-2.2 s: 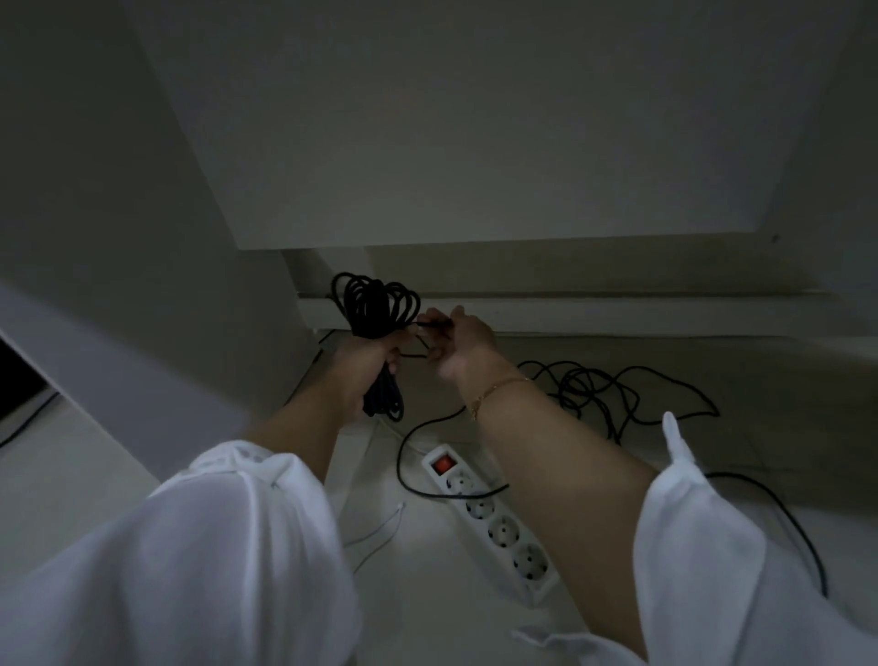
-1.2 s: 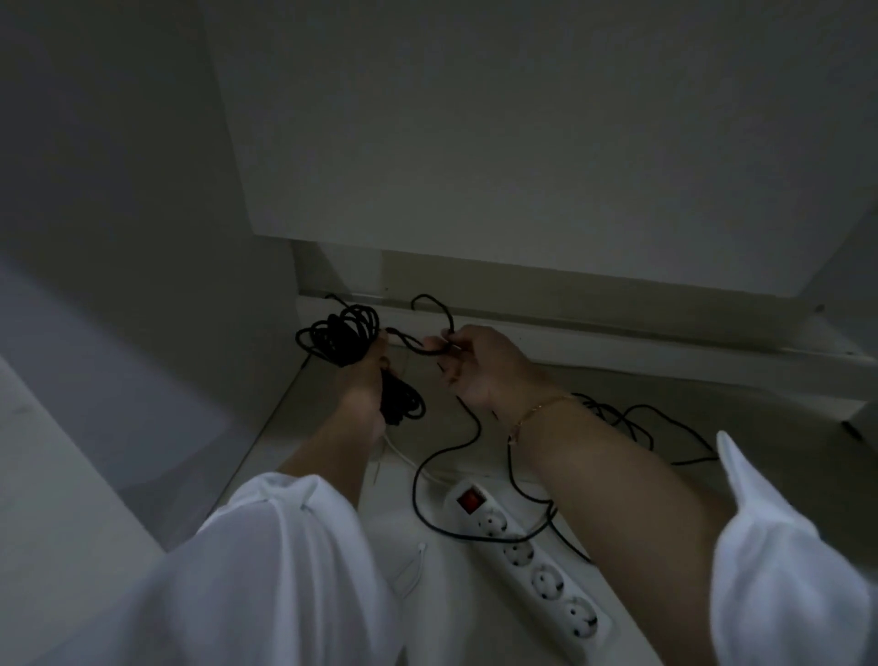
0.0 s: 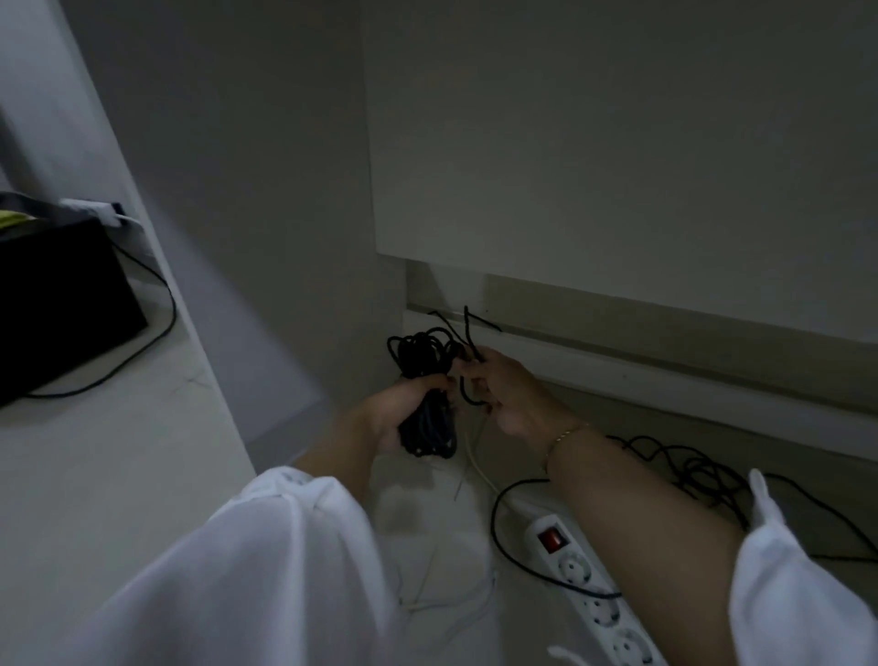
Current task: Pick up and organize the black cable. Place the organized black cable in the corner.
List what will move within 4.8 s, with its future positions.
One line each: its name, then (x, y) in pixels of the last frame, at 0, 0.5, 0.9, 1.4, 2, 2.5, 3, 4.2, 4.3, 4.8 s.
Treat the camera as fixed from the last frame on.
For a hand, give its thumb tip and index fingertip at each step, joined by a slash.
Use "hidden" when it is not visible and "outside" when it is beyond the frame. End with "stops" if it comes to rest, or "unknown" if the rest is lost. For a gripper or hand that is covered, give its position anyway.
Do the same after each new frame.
coiled black cable bundle: (427, 384) (409, 372) (417, 374) (441, 374) (429, 375) (411, 413) (400, 487) (406, 449) (407, 436) (418, 396)
thin white cable tie: (453, 604) (453, 604) (453, 604) (453, 604) (453, 604) (453, 604) (453, 604) (462, 477) (471, 476) (471, 436)
left hand: (450, 383)/(454, 392) (431, 359)/(432, 366) (434, 355)/(443, 366) (466, 350)/(478, 366) (450, 350)/(470, 363) (439, 405)/(444, 416) (433, 490)/(429, 499) (433, 453)/(424, 464) (431, 435)/(426, 452) (439, 394)/(444, 397)
right hand: (451, 361)/(445, 355) (485, 374)/(472, 349) (437, 378)/(428, 362) (462, 347)/(454, 345) (451, 372)/(442, 366) (424, 431)/(428, 425) (454, 576)/(449, 545) (461, 472)/(466, 481) (472, 446)/(470, 452) (465, 400)/(452, 400)

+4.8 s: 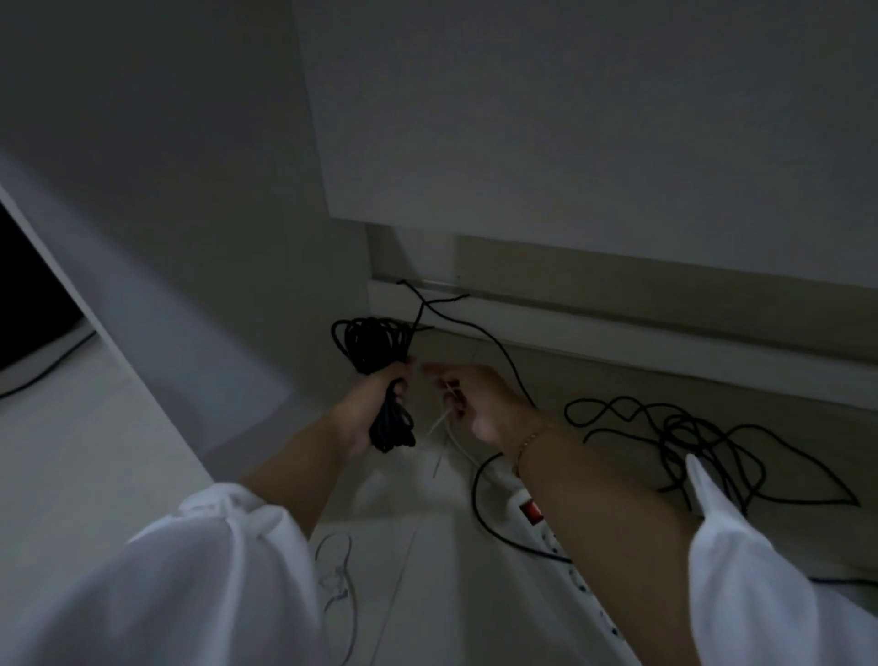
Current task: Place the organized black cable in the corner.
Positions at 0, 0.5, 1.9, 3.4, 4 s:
coiled black cable bundle: (383, 373) (386, 374) (416, 298) (393, 310) (403, 308)
thin white cable tie: (444, 412) (448, 359) (455, 266) (425, 309) (439, 299)
left hand: (406, 369)/(412, 372) (418, 370)/(417, 375) (441, 281)/(457, 292) (413, 292)/(426, 300) (427, 287)/(446, 299)
right hand: (435, 374)/(422, 375) (432, 306)/(434, 310) (456, 295)/(439, 267) (444, 362)/(437, 359) (440, 335)/(438, 349)

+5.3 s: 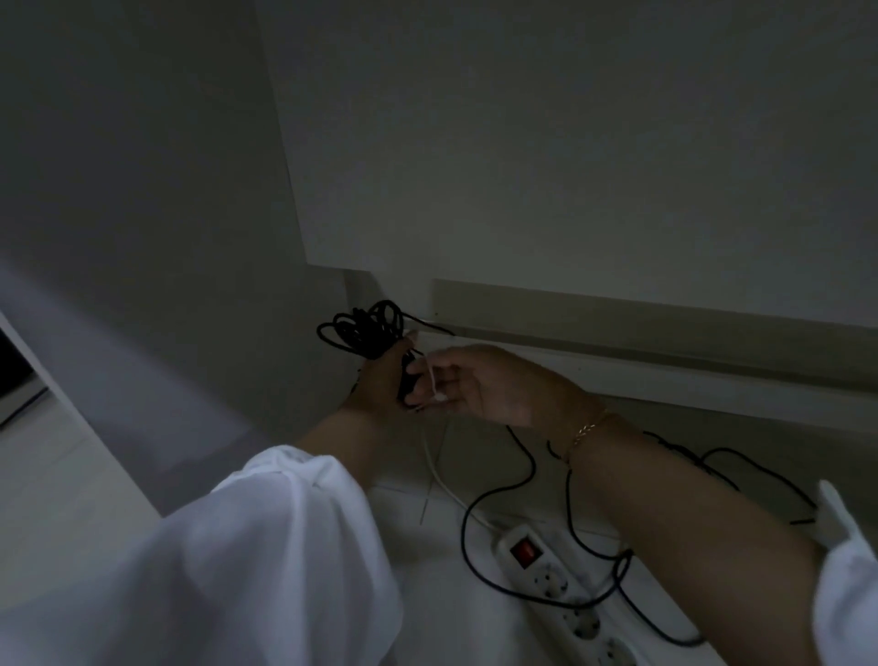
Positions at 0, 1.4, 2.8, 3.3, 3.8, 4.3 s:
coiled black cable bundle: (383, 349) (420, 366) (415, 361) (419, 353) (411, 349) (412, 350)
thin white cable tie: (429, 373) (460, 361) (450, 366) (465, 355) (456, 344) (473, 336)
left hand: (411, 339)/(429, 359) (455, 359)/(461, 360) (453, 355)/(454, 351) (454, 352)/(451, 349) (444, 341)/(447, 346) (446, 347)/(445, 349)
right hand: (423, 360)/(408, 373) (463, 357)/(461, 346) (470, 350)/(473, 347) (486, 350)/(496, 363) (453, 344)/(448, 344) (486, 331)/(484, 334)

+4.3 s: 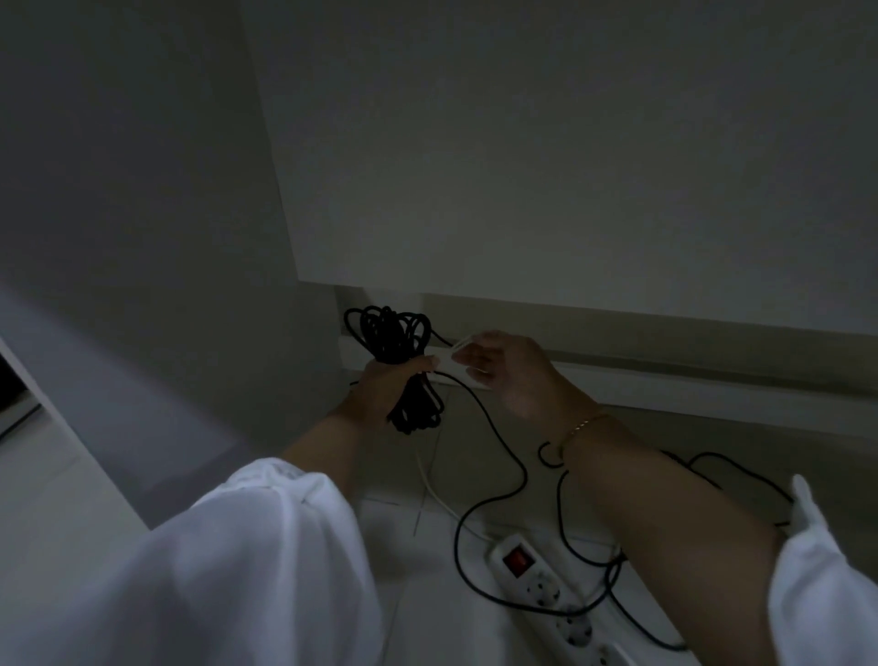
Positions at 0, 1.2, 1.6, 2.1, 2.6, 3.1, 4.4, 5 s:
coiled black cable bundle: (402, 363) (409, 367) (396, 378) (416, 374) (411, 358) (405, 364) (417, 363) (411, 350)
thin white cable tie: (461, 347) (477, 349) (439, 374) (451, 364) (449, 363) (434, 365) (466, 394) (452, 351)
left hand: (436, 359)/(434, 361) (437, 366)/(438, 368) (424, 378)/(431, 377) (437, 378)/(443, 378) (443, 352)/(453, 357) (435, 348)/(456, 361) (442, 376)/(438, 361) (434, 355)/(429, 349)
right hand: (474, 343)/(471, 346) (481, 346)/(474, 351) (454, 390)/(449, 360) (436, 380)/(448, 387) (445, 367)/(440, 367) (431, 366)/(434, 369) (446, 364)/(448, 374) (451, 343)/(449, 352)

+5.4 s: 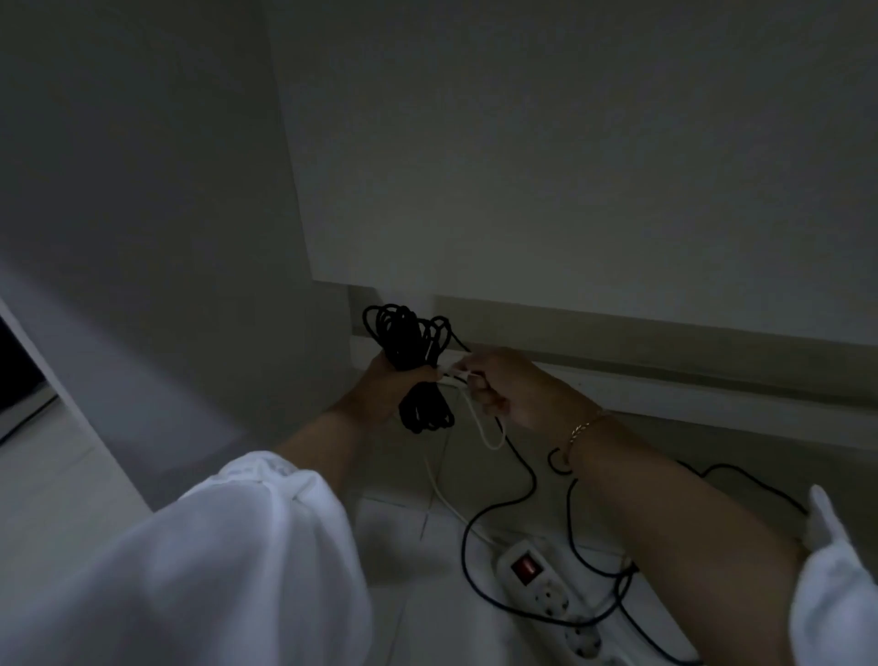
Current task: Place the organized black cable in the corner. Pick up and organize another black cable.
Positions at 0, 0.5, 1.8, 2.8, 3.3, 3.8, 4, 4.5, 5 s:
coiled black cable bundle: (414, 363) (416, 366) (388, 347) (377, 378) (382, 385) stops
long loose black cable: (693, 478) (693, 478) (693, 478) (693, 478) (693, 478) (693, 478) (693, 478) (674, 504) (674, 509)
thin white cable tie: (476, 406) (476, 396) (433, 393) (450, 406) (457, 412) (712, 590) (745, 610) hidden hidden
left hand: (434, 372)/(437, 356) (438, 370)/(442, 358) (406, 345)/(410, 348) (378, 337)/(380, 330) unknown
right hand: (463, 367)/(457, 376) (450, 374)/(454, 360) (390, 369)/(396, 365) (375, 352)/(368, 345) (468, 411)/(462, 409) (663, 488)/(653, 486) (739, 551)/(724, 544) (831, 646)/(811, 630) outside

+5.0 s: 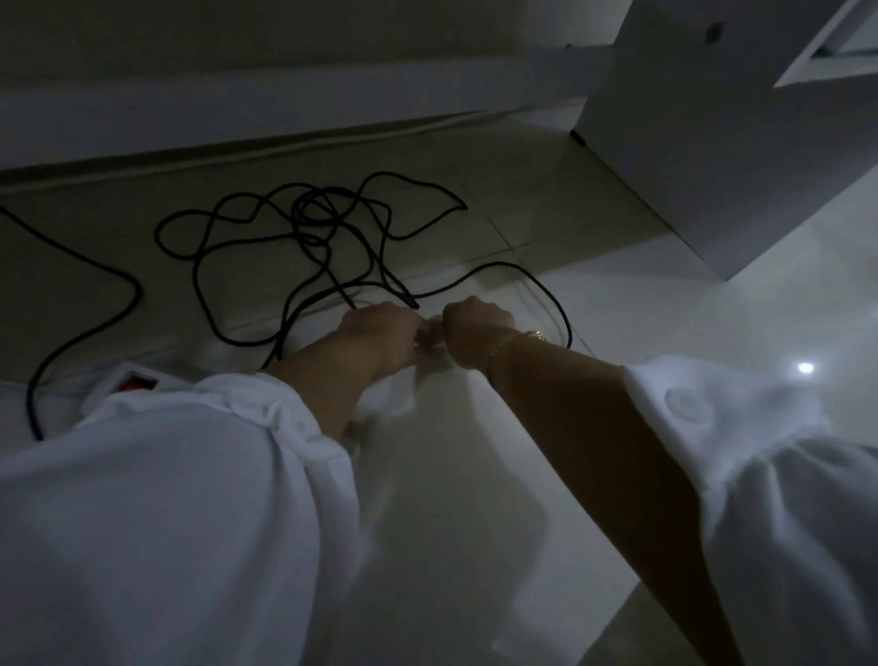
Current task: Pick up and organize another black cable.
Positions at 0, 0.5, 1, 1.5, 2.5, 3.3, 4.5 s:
long loose black cable: (329, 240) (328, 240) (297, 235) (247, 250) (195, 269) (201, 262) (228, 250)
left hand: (429, 344)/(433, 334) (393, 296)/(390, 299) (78, 86)/(98, 113) outside outside outside outside/(28, 149)
right hand: (455, 334)/(455, 325) (384, 264)/(385, 271) (275, 162)/(298, 179) (31, 221)/(70, 233) outside outside outside

